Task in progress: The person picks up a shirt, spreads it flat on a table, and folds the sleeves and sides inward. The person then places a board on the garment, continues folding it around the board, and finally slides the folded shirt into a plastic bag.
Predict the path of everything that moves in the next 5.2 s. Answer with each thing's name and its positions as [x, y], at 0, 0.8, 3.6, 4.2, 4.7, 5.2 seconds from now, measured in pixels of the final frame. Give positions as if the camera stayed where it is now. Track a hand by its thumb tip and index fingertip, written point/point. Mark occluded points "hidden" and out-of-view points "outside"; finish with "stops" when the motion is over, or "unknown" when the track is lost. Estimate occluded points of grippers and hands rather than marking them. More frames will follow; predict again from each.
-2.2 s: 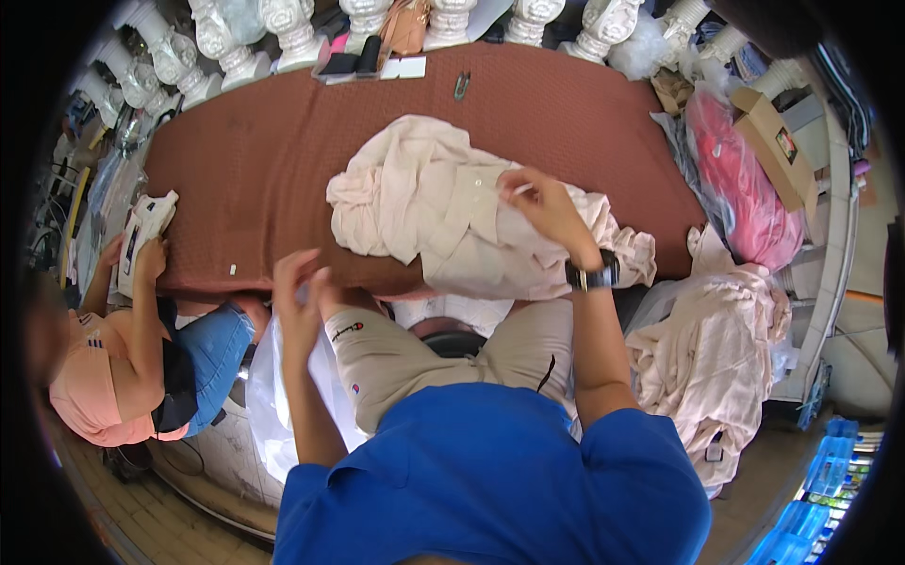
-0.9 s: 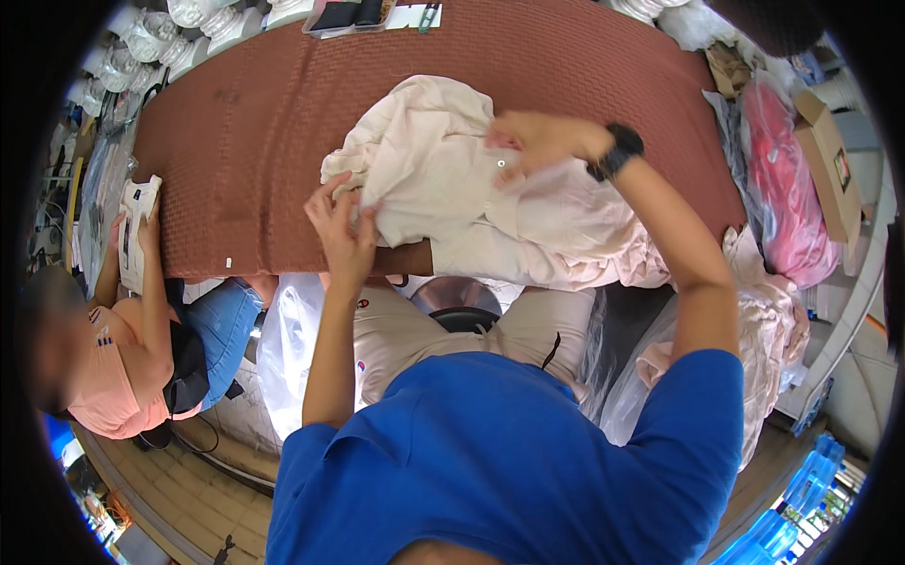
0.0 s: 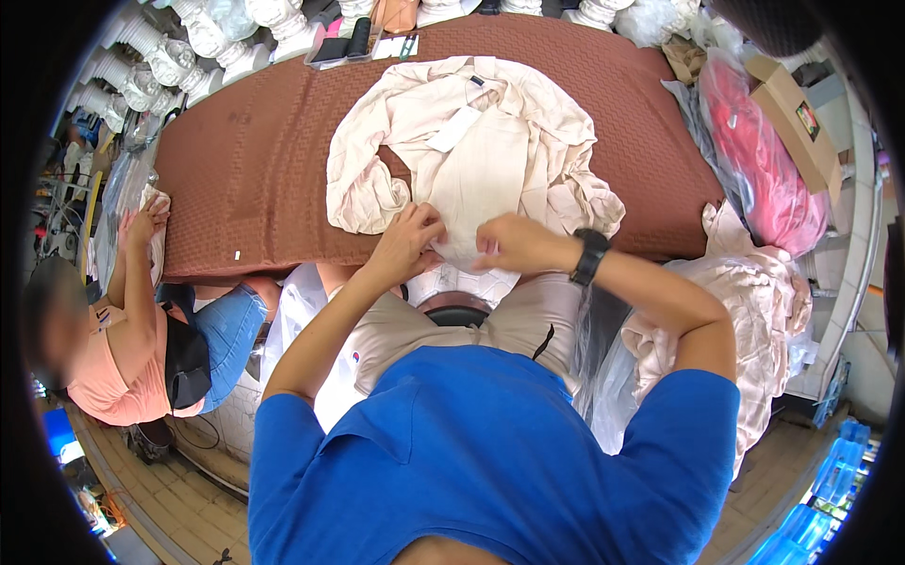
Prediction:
pale pink long-sleeved shirt: [474, 158] [474, 144] [110, 127] [490, 173] [494, 171] [495, 179]
left hand: [437, 252]/[444, 237] [428, 119]/[402, 99] unknown
right hand: [483, 263]/[486, 245] [518, 159]/[534, 153] outside [631, 26]/[622, 18] [629, 90]/[638, 65] [627, 79]/[632, 56]

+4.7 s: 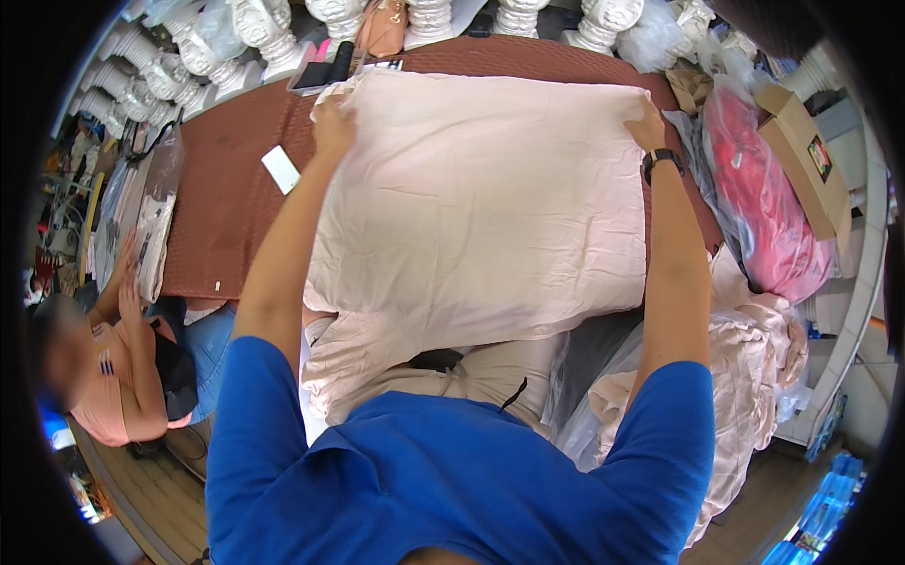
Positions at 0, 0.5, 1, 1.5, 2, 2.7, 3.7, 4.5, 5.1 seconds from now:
pale pink long-sleeved shirt: [481, 205] [482, 213] [476, 217] [469, 204] [472, 183] stops
white and grey cardboard folding board: hidden hidden hidden hidden hidden hidden hidden [803, 258] [472, 247]
clear plastic bag: hidden hidden hidden hidden hidden hidden [794, 402] [805, 259] [446, 247]
left hand: [353, 110]/[340, 99] [346, 95]/[331, 95] [284, 214]/[270, 215] [288, 243]/[280, 248] [356, 201]/[338, 170] [421, 238]/[413, 193] [414, 235]/[408, 195] [441, 217]/[407, 146] [372, 214]/[370, 191]
right hand: [630, 121]/[642, 93] [629, 107]/[636, 82] [642, 193]/[661, 214] [643, 251]/[657, 248] [577, 197]/[594, 169] [652, 207]/[678, 197] [779, 408]/[778, 410] [844, 252]/[850, 238] [532, 166]/[539, 155]

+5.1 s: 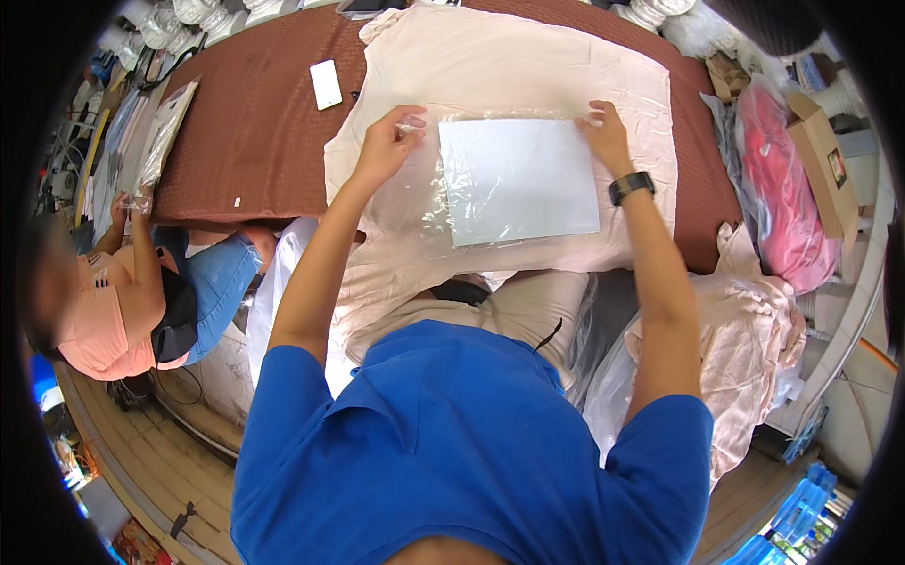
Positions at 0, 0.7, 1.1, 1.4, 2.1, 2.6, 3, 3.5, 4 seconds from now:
left hand: [423, 135]/[423, 113] [417, 122]/[419, 119] [417, 117]/[421, 120] [372, 145]/[378, 138] [404, 166]/[408, 163] [415, 205]/[433, 195] [377, 230]/[386, 218] [395, 238]/[411, 234] [391, 203]/[384, 174]
right hand: [581, 115]/[587, 107] [447, 151]/[441, 125] stops

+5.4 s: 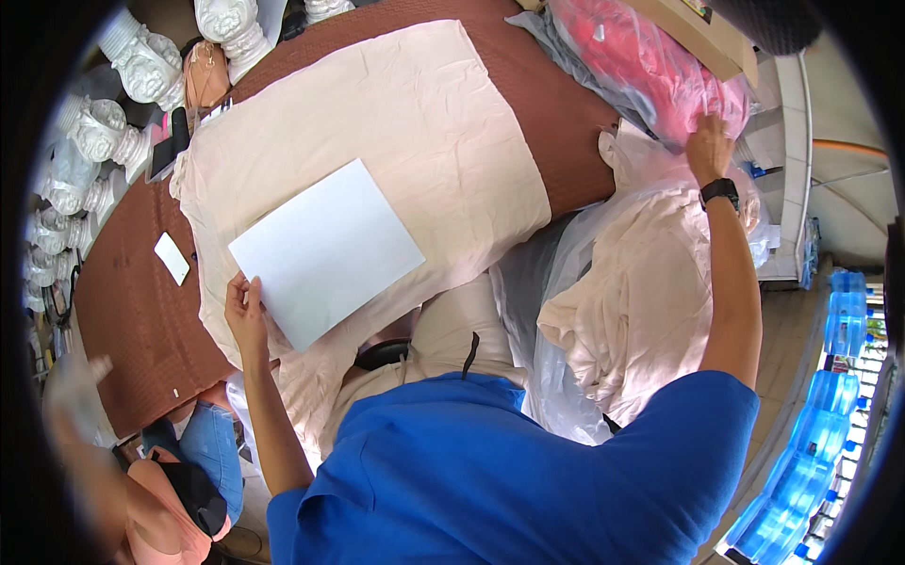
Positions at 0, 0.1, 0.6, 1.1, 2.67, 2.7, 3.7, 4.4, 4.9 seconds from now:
pale pink long-sleeved shirt: [375, 162] [375, 162] [375, 162] [375, 162] [327, 217] [327, 217] [315, 229] stops
white and grey cardboard folding board: [327, 251] [333, 248] [334, 243] [206, 197] [224, 254] stops
clear plastic bag: [686, 162] [678, 167] [630, 179] stops
left hand: [256, 278]/[252, 269] [263, 275]/[259, 264] [263, 263]/[257, 250] [175, 247]/[179, 231] [214, 299]/[210, 298] [213, 299]/[210, 299] [234, 276]/[240, 262] [252, 264]/[256, 241] [248, 264]/[250, 240]
right hand: [695, 134]/[700, 121] [673, 167]/[681, 159] [484, 153]/[463, 101] [318, 156]/[272, 155] [286, 262]/[268, 242] [286, 263]/[268, 242] stops

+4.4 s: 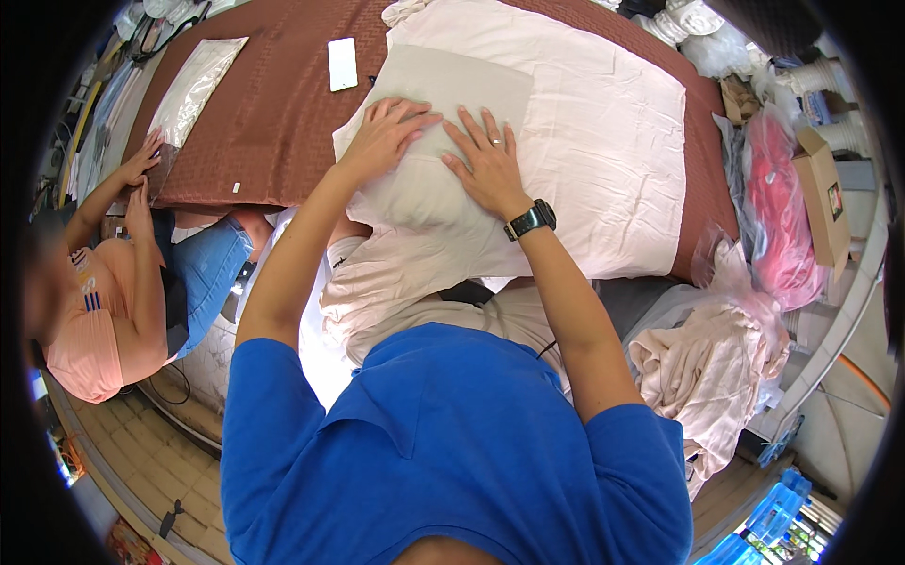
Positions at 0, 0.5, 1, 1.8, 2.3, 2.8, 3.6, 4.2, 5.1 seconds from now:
pale pink long-sleeved shirt: [530, 148] [530, 148] [530, 148] [530, 148] [530, 148] [522, 159] [518, 110] [547, 123] [544, 112]
left hand: [417, 131]/[439, 116] [417, 128]/[434, 110] [391, 113]/[395, 98] [375, 114]/[386, 97] [413, 131]/[428, 115] [423, 124]/[429, 114] [428, 74]/[420, 87] [410, 91]/[412, 89] [402, 85]/[393, 79]
right hand: [447, 158]/[450, 124] [448, 158]/[451, 123] [451, 157]/[453, 124] [451, 155]/[453, 123] [401, 314]/[423, 304] [392, 275]/[383, 272] [532, 94]/[545, 98] [630, 269]/[630, 265] [680, 196]/[693, 192]

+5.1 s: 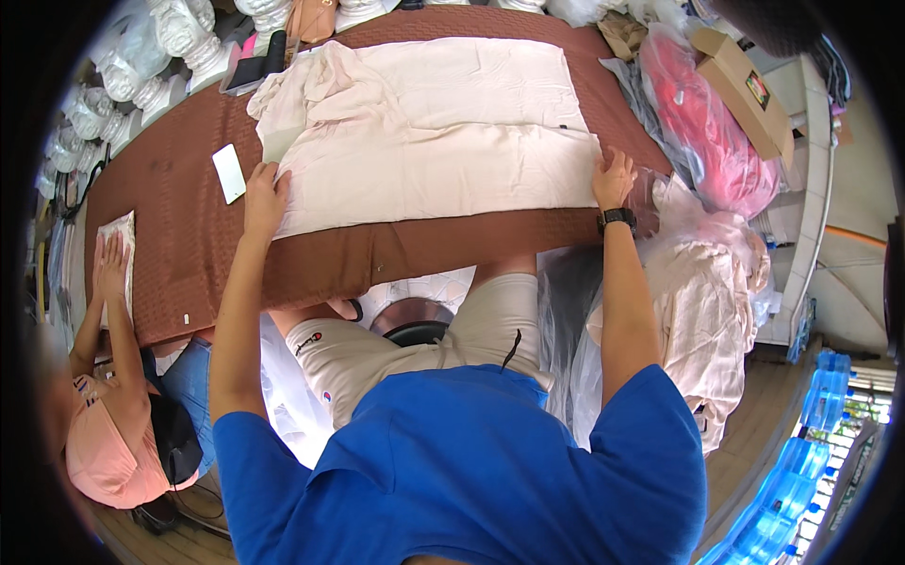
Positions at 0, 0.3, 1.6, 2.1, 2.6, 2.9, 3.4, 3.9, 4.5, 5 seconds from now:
pale pink long-sleeved shirt: [431, 134] [420, 136] [409, 132] [413, 142] [404, 147] [416, 142] [413, 150] [407, 163] [420, 163] [414, 161]
left hand: [287, 170]/[278, 167] [283, 176]/[279, 165] [278, 183]/[281, 168] [298, 167]/[289, 160] [269, 125]/[261, 114] [270, 126]/[270, 115] [262, 132]/[263, 123] [250, 140]/[255, 127] [295, 83]/[291, 81] [293, 71]/[290, 76]
right hand: [594, 157]/[606, 148] [586, 124]/[591, 120] [542, 148]/[534, 141] [356, 77]/[356, 58] [329, 75]/[345, 52] [382, 74]/[385, 51] [529, 66]/[528, 54] [573, 157]/[569, 144] [552, 145]/[552, 121] [517, 153]/[515, 133]

